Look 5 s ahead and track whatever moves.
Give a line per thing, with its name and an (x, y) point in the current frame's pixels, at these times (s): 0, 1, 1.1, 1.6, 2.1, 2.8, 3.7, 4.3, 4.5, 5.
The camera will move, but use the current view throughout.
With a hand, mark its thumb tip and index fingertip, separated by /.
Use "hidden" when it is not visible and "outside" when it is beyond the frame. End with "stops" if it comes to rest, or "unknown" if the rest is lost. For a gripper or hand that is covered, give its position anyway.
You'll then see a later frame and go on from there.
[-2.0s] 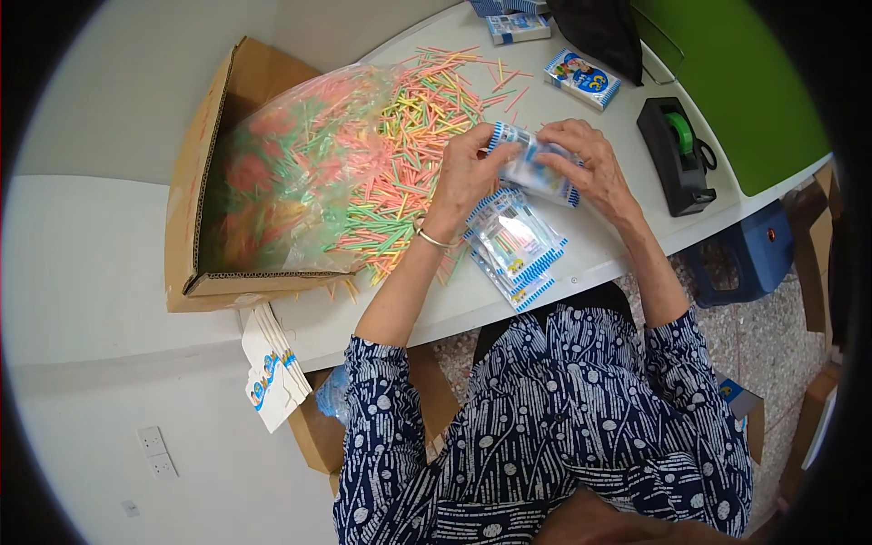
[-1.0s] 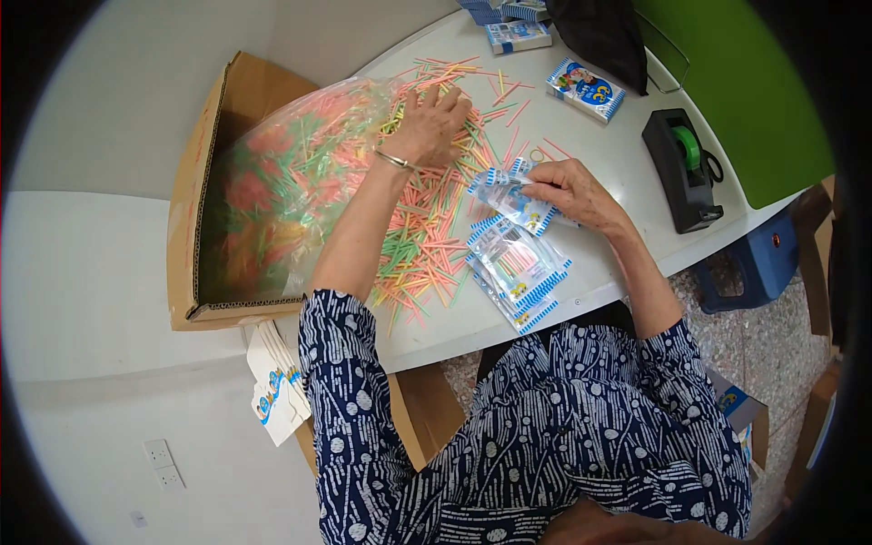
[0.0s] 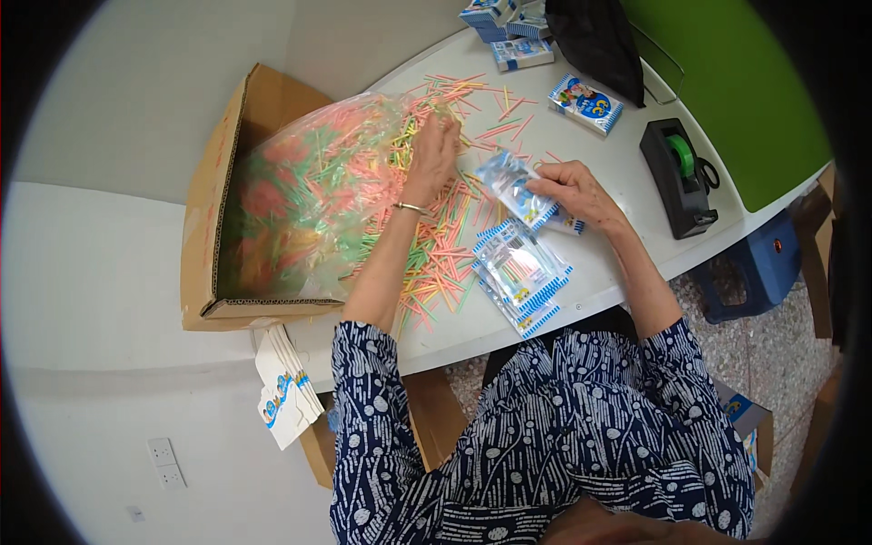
clear pouch with blue striped edges: (518, 189) (476, 131) (469, 132) (465, 163) (482, 188) (500, 197) (502, 216) (517, 264) stops
clear pouch with blue striped edges: hidden (533, 217) (533, 217) (533, 217) hidden hidden hidden (538, 204) (537, 199) (529, 184)
bunch of colorful candy sticks: (439, 120) (446, 170) (440, 167) (393, 157) (411, 157) (493, 200) (506, 228) (514, 269) stops
left hand: (459, 132)/(455, 129) (446, 147)/(444, 145) (438, 146)/(440, 141) (383, 134)/(394, 128) (405, 129)/(431, 129) (482, 167)/(470, 148) (502, 189)/(499, 168) (507, 242)/(489, 205) (508, 194)/(489, 166) (508, 172)/(510, 165)
right hand: (529, 191)/(542, 206) (477, 136)/(471, 134) (476, 134)/(470, 132) (484, 154)/(483, 160) (495, 186)/(495, 196) (506, 184)/(497, 185) (505, 229)/(511, 228) (551, 196)/(555, 181) (549, 186)/(551, 169) (540, 180)/(542, 178)

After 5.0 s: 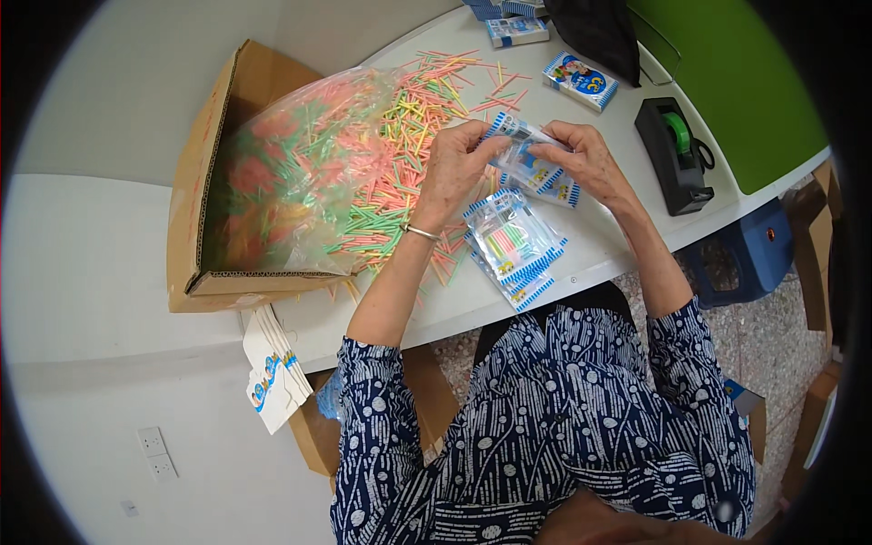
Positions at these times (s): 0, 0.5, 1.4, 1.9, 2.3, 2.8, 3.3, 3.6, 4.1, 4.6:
clear pouch with blue striped edges: (525, 151) (538, 150) (528, 172) (532, 168) (537, 157) (543, 160) (535, 139) (486, 85) (474, 94) (452, 90)
bunch of colorful candy sticks: hidden hidden hidden (502, 132) (469, 165) (476, 168) (424, 107) (416, 107) (442, 129) (422, 130)
left hand: (502, 145)/(504, 138) (517, 152)/(506, 127) (513, 80)/(494, 67) (517, 128)/(504, 116) (471, 178)/(468, 151) (475, 165)/(472, 154) (433, 117)/(438, 116) (413, 97)/(435, 93) (446, 108)/(449, 106) (417, 112)/(434, 116)
right hand: (534, 153)/(536, 151) (554, 154)/(558, 155) (536, 181)/(548, 189) (539, 175)/(549, 184) (546, 161)/(552, 170) (547, 158)/(552, 167) (539, 145)/(540, 155) (491, 96)/(482, 95) (474, 100)/(460, 99) (469, 91)/(465, 94)

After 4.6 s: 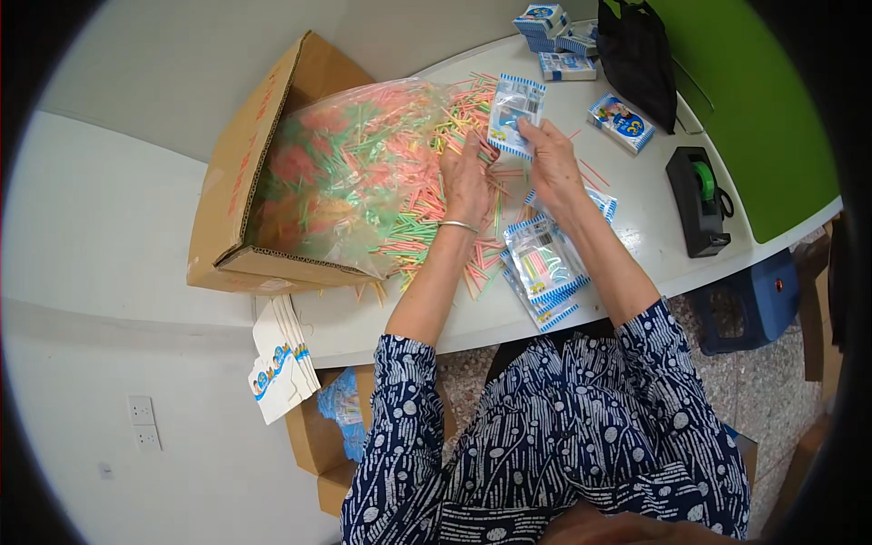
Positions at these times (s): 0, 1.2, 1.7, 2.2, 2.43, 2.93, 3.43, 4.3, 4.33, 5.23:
clear pouch with blue striped edges: (515, 116) (529, 184) (534, 186) (528, 175) (525, 175) (527, 181) (540, 215) (538, 261) (536, 260) (552, 271)
bunch of colorful candy sticks: (473, 149) (484, 137) (491, 148) (529, 184) (528, 181) (530, 191) (539, 227) (536, 262) (535, 263) hidden
left hand: (471, 130)/(486, 136) (485, 114)/(523, 127) (506, 135)/(530, 138) (503, 137)/(504, 124) (488, 123)/(498, 116) (519, 158)/(519, 143) (541, 199)/(536, 173) (523, 282)/(517, 273) (524, 276)/(520, 267) (560, 288)/(528, 243)
right hand: (522, 118)/(517, 121) (540, 186)/(533, 194) (541, 188)/(533, 191) (540, 174)/(525, 169) (540, 175)/(525, 170) (537, 180)/(524, 176) (541, 224)/(536, 223) (559, 253)/(574, 244) (558, 254)/(573, 244) (567, 288)/(561, 228)

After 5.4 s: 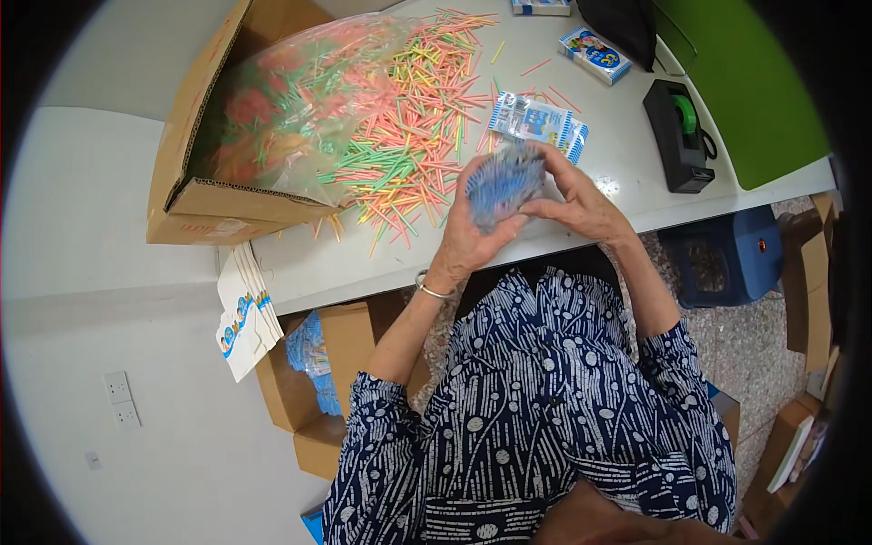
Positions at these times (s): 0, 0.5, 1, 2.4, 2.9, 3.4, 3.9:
stack of filled blue-edged pouches: (505, 184) (505, 179) (340, 268) (319, 352) (303, 341) stops
clear pouch with blue striped edges: (531, 121) (531, 121) (531, 121) (531, 121) (551, 124) (528, 138) (519, 188)
left hand: (520, 221)/(484, 156) (532, 216)/(493, 147) (395, 265)/(343, 233) (344, 349)/(312, 350) (336, 352)/(325, 356) (509, 149)/(495, 135) (490, 168)/(488, 164)
right hand: (526, 213)/(520, 144) (533, 217)/(524, 156) (552, 215)/(543, 132) (562, 149)/(574, 96) (552, 119)/(560, 107) (546, 148)/(549, 121) (522, 176)/(527, 168)

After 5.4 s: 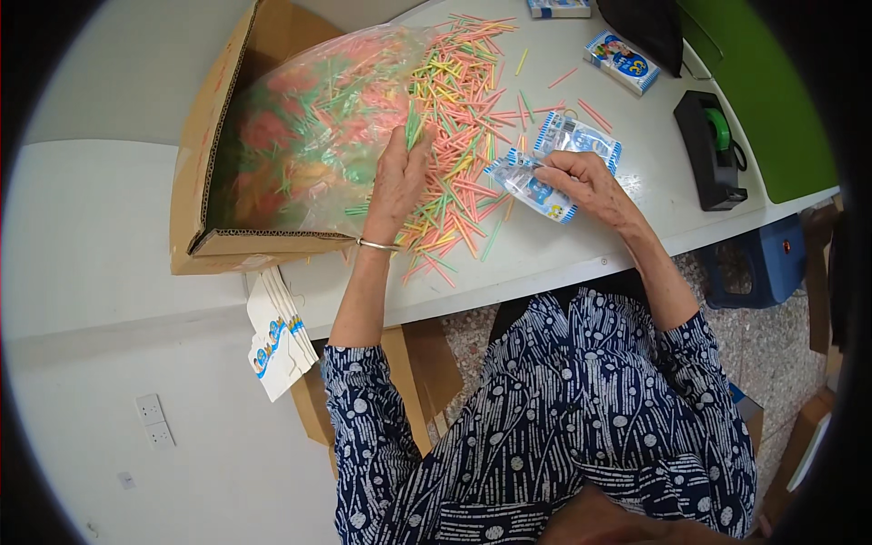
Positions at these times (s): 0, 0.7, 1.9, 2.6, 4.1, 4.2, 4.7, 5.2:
clear pouch with blue striped edges: (534, 187) (512, 186) (479, 163) (492, 166) (645, 150) stops
clear pouch with blue striped edges: (578, 143) (578, 143) (578, 143) (578, 143) (557, 138) (553, 139) (528, 175) (556, 154)
bunch of colorful candy sticks: (413, 128) (401, 125) (424, 138) (492, 178) (647, 152) stops
left hand: (429, 140)/(425, 138) (401, 106)/(433, 105) (396, 124)/(412, 110) (484, 142)/(476, 112) (531, 138)/(525, 119) (530, 139)/(526, 123) (502, 153)/(504, 146) (425, 280)/(440, 227)
right hand: (540, 172)/(563, 191) (515, 177)/(516, 191) (489, 149)/(491, 158) (499, 169)/(491, 167) (580, 139)/(578, 120) (576, 141)/(575, 122) (538, 162)/(545, 163) (573, 150)/(577, 158)

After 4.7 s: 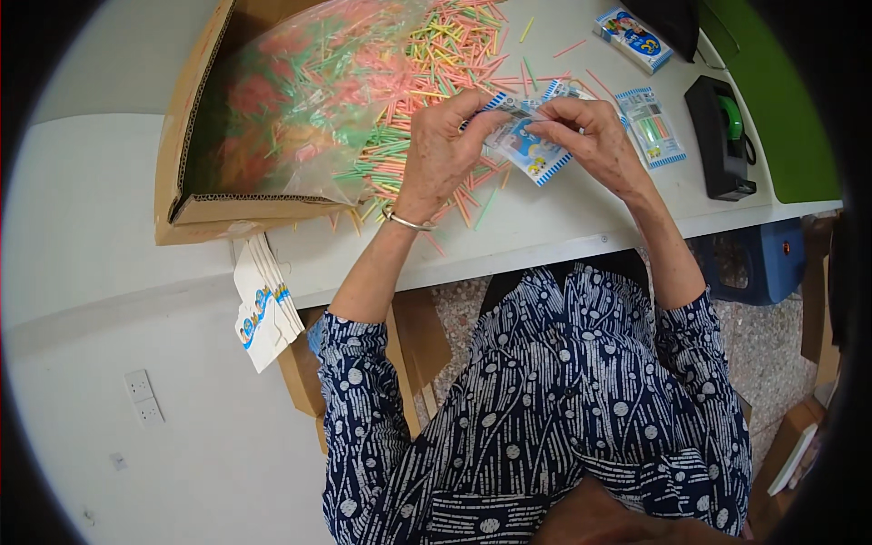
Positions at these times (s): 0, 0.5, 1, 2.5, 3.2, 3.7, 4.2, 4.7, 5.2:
clear pouch with blue striped edges: (526, 142) (558, 123) (543, 127) (493, 64) (492, 51) (504, 92) (515, 136) (530, 144) (519, 135)
bunch of colorful candy sticks: hidden hidden hidden (442, 96) (457, 111) (438, 98) (440, 74) (475, 94) (519, 146)
left hand: (498, 119)/(500, 112) (412, 250)/(429, 195) (432, 180)/(431, 143) (455, 78)/(473, 75) (447, 79)/(456, 76) (427, 69)/(439, 72) (439, 45)/(477, 55) (504, 95)/(514, 82) (489, 74)/(515, 75)
right hand: (537, 130)/(544, 132) (575, 121)/(578, 130) (564, 122)/(566, 134) (491, 70)/(478, 66) (502, 54)/(492, 51) (517, 90)/(509, 102) (527, 130)/(522, 142) (534, 133)/(521, 137) (533, 128)/(519, 134)

